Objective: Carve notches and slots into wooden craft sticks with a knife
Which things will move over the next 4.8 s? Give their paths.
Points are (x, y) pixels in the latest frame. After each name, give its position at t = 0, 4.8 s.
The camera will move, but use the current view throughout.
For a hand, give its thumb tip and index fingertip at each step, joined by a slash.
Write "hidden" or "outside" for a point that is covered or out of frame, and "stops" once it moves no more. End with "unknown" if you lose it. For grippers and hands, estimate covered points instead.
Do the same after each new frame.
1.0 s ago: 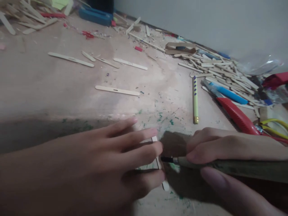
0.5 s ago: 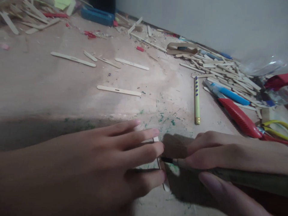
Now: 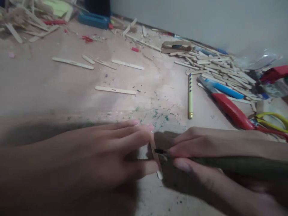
wooden craft stick: (155, 154) (146, 149)
left hand: (136, 173)/(160, 163) (130, 144)/(121, 160)

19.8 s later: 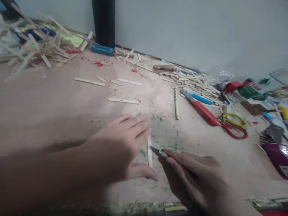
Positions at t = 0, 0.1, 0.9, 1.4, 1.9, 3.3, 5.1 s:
craft knife with olive-green handle: (182, 167) (182, 166) (184, 158) (182, 157) stops
wooden craft stick: (150, 151) (150, 149) (150, 145) stops
left hand: (160, 169)/(149, 131) (156, 153)/(149, 131) (138, 137)/(135, 152) (134, 140)/(137, 154) (135, 143)/(140, 152) (135, 148)/(141, 155) (131, 151)/(134, 162)

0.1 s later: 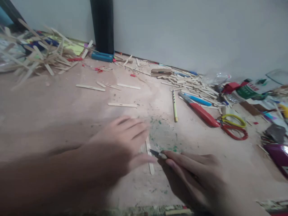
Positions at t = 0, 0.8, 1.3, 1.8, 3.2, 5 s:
craft knife with olive-green handle: (182, 168) (183, 160) (181, 159) stops
left hand: (156, 155)/(148, 134) (138, 141)/(136, 155) (134, 144)/(137, 157) (135, 146)/(140, 155) (135, 152)/(141, 158) (131, 154)/(134, 165)

